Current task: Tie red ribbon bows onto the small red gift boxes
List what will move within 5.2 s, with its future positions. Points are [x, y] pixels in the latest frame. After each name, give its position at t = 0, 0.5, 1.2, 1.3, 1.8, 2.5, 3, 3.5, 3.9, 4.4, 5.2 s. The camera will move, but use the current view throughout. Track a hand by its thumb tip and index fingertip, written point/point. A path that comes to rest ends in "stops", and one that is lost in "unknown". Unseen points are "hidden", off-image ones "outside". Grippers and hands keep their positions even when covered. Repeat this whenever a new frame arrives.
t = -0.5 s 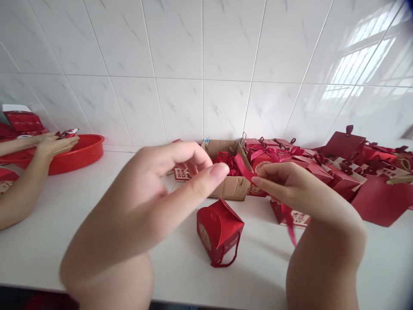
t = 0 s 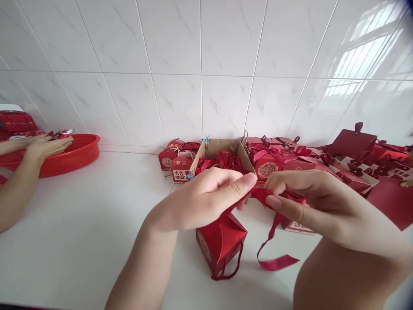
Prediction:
red satin ribbon: [274, 215] [264, 213] [257, 228] [257, 227] [255, 224] [253, 227] [252, 223] [250, 223] [249, 242] [240, 222] [241, 222]

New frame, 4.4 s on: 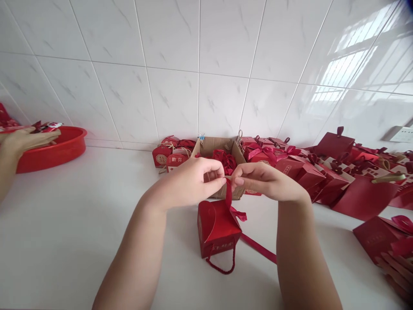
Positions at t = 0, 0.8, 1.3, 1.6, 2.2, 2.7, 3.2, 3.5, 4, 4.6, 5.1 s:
red satin ribbon: [239, 214] [240, 214] [288, 185] [274, 218] [244, 216] [244, 218] [243, 217] [239, 216] [209, 182] [207, 185] [200, 192]
left hand: [227, 181]/[219, 190] [217, 198]/[200, 201] [216, 216]/[210, 206] [204, 205]/[209, 191] [200, 202]/[206, 188] [198, 204]/[202, 195] [196, 202]/[197, 201] [199, 199]/[202, 201] [190, 136]/[190, 138] [179, 135]/[175, 136] [175, 135]/[172, 137]
right hand: [238, 183]/[235, 191] [263, 168]/[265, 168] [374, 136]/[368, 138] [279, 155]/[274, 165] [225, 194]/[236, 195] [215, 198]/[226, 199] [212, 199]/[219, 205] [223, 197]/[217, 200] [240, 202]/[243, 204] [237, 221]/[240, 216] [233, 205]/[233, 205]

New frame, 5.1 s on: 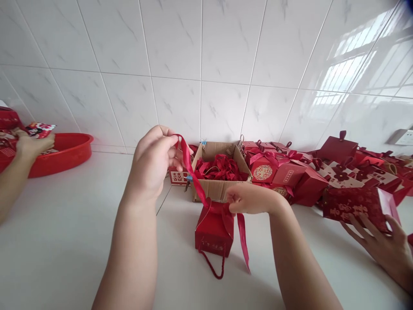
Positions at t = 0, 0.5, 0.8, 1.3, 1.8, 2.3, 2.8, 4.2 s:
red satin ribbon: [203, 196] [207, 198] [204, 198] [206, 199] [209, 195] [222, 147] [221, 175] [210, 189]
left hand: [179, 141]/[176, 143] [185, 145]/[181, 151] [193, 143]/[191, 154] [206, 147]/[204, 144] [211, 151]/[205, 149] [224, 152]/[207, 147] [227, 148]/[213, 142] [210, 146]/[209, 151]
right hand: [236, 209]/[236, 209] [241, 183]/[242, 184] [250, 170]/[240, 162] [249, 154]/[249, 163] [248, 152]/[259, 153] [220, 170]/[221, 162] [228, 163]/[229, 170] [257, 152]/[263, 134]

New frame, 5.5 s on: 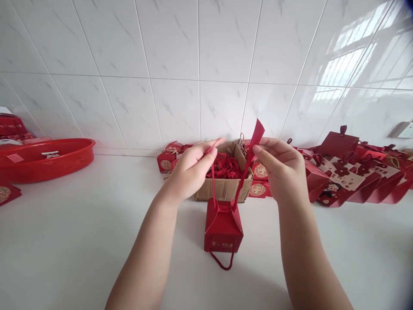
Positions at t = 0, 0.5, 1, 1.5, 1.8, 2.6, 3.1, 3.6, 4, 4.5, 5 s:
red satin ribbon: [239, 189] [211, 190] [224, 177] [213, 186] stops
left hand: [221, 149]/[227, 142] [210, 138]/[226, 126] [233, 148]/[233, 138] [217, 143]/[215, 142] [214, 142]/[211, 144] [206, 138]/[203, 139] [209, 140]/[205, 140] stops
right hand: [256, 149]/[256, 142] [243, 153]/[244, 154] [231, 162]/[229, 158] [250, 149]/[251, 150] [262, 146]/[263, 146] [266, 143]/[267, 144] [264, 144]/[265, 146] [264, 146]/[263, 142] [267, 140]/[264, 141] [264, 143]/[268, 142] [272, 139]/[274, 142]

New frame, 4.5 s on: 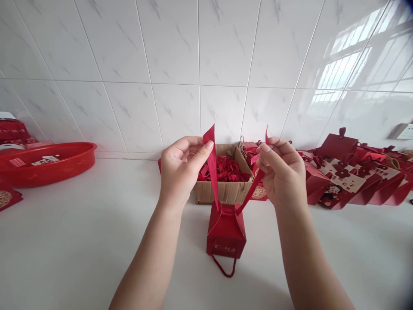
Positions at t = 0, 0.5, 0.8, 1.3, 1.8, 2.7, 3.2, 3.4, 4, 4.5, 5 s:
red satin ribbon: [216, 189] [215, 190] [215, 190] [216, 190] [216, 191] [217, 190] [217, 191] [217, 191] [250, 198] [253, 197] [254, 206]
left hand: [214, 144]/[211, 144] [214, 144]/[210, 144] [214, 144]/[211, 144] [214, 144]/[209, 142] [212, 142]/[207, 142] [214, 144]/[209, 145] [216, 143]/[213, 142] [219, 145]/[218, 142] [248, 162]/[239, 156] [246, 163]/[236, 162] [249, 166]/[239, 166]
right hand: [265, 146]/[269, 145] [273, 143]/[275, 145] [275, 142]/[277, 142] [276, 143]/[289, 146] [278, 142]/[289, 147] [282, 142]/[289, 147] [279, 142]/[281, 137] [274, 144]/[275, 142] [250, 161]/[243, 154] [246, 163]/[238, 155] [247, 159]/[236, 158]

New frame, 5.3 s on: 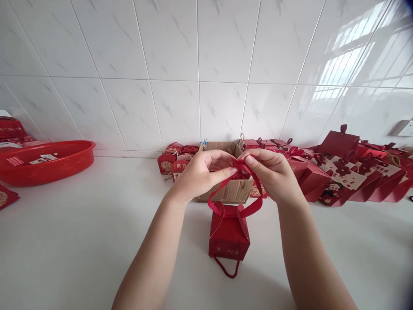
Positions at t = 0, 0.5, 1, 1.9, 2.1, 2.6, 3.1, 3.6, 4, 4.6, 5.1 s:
red satin ribbon: [248, 172] [236, 170] [230, 177] [237, 176] [239, 174] [236, 170] [235, 179] [233, 210] [244, 220] [232, 220] [230, 218]
left hand: [244, 169]/[243, 165] [237, 179]/[245, 172] [232, 168]/[231, 179] unknown
right hand: [247, 158]/[239, 159] [244, 160]/[236, 162] [240, 175]/[232, 180] [243, 173]/[232, 174] [244, 170]/[234, 171] [246, 168]/[236, 166] [269, 181]/[261, 174] [304, 214]/[296, 212] [303, 230]/[299, 223] [244, 212]/[246, 223] [244, 213]/[258, 231]

